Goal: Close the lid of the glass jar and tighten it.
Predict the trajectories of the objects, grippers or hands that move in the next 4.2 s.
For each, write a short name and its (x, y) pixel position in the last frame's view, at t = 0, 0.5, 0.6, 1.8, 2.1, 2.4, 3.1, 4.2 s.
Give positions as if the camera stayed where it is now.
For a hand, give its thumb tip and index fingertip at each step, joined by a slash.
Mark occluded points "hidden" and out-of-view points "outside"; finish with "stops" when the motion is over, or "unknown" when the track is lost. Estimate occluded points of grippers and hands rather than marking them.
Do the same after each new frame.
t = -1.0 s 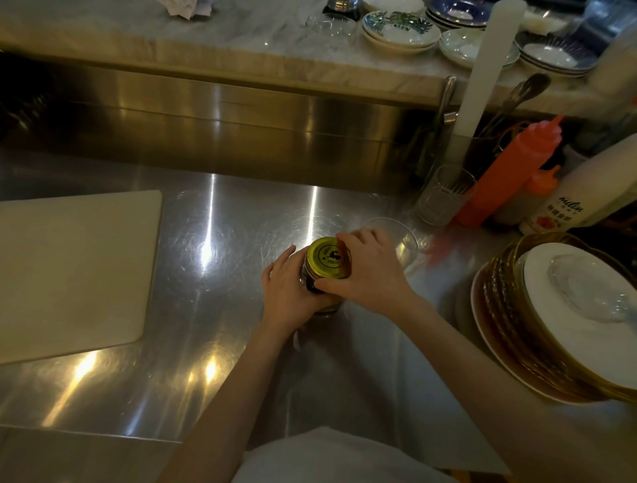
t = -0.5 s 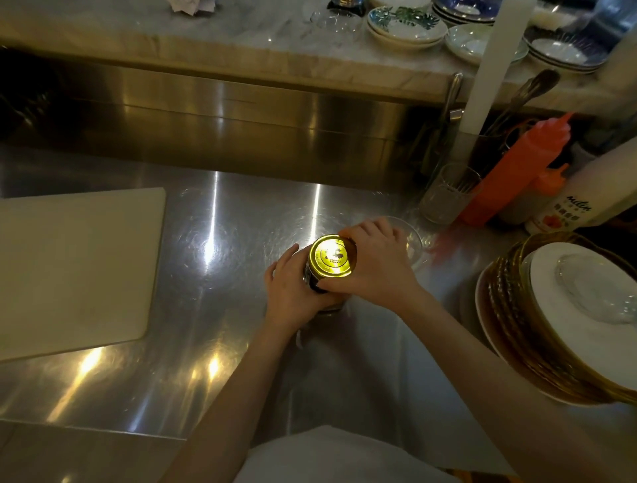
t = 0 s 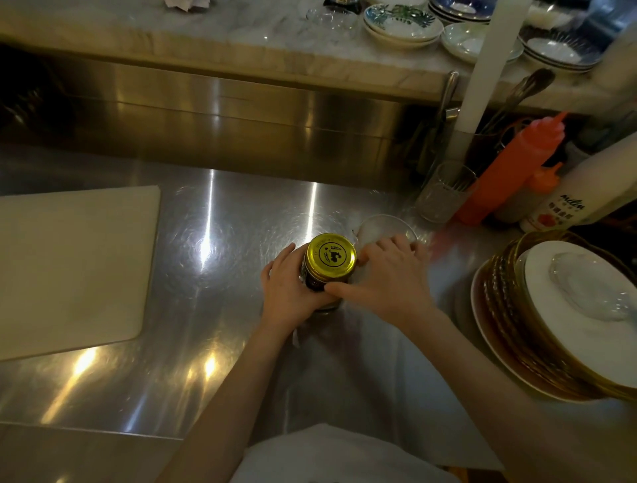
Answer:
gold metal jar lid: (330, 256) (330, 256) (330, 256) (328, 257) (330, 259) (330, 260) (290, 153) (289, 148)
glass jar with handle: (322, 286) (321, 285) (323, 285) (320, 288) (324, 287) (325, 289) (288, 190) (289, 176)
left hand: (339, 285)/(317, 245) (347, 288)/(316, 245) (347, 288)/(315, 245) (335, 280)/(320, 249) (332, 302)/(302, 238) (313, 297)/(301, 263) (269, 185)/(255, 156) (275, 170)/(263, 155)
right hand: (327, 284)/(362, 260) (324, 289)/(349, 250) (336, 272)/(363, 262) (311, 275)/(332, 243) (345, 274)/(357, 246) (343, 303)/(344, 271) (307, 210)/(293, 176) (300, 187)/(301, 172)

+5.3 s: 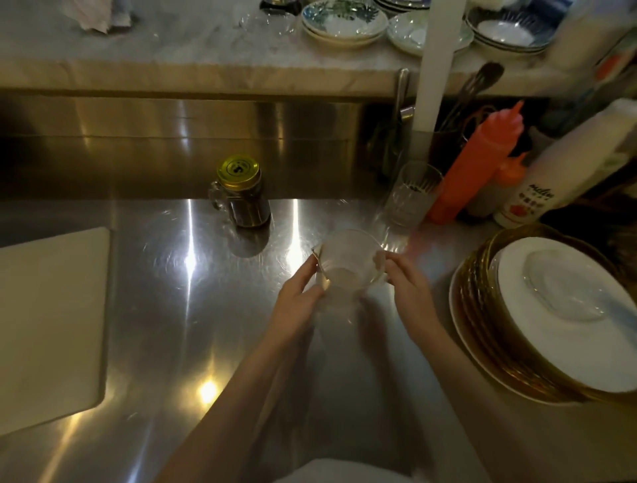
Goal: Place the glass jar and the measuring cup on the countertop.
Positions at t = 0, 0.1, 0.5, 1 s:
clear plastic measuring cup: (347, 266) (344, 250) (305, 197) (304, 195)
left hand: (327, 283)/(326, 246) (321, 269)/(318, 232) (291, 218)/(292, 185) (286, 210)/(280, 184)
right hand: (386, 260)/(374, 251) (381, 245)/(370, 237) (339, 186)/(329, 187) (339, 179)/(333, 176)

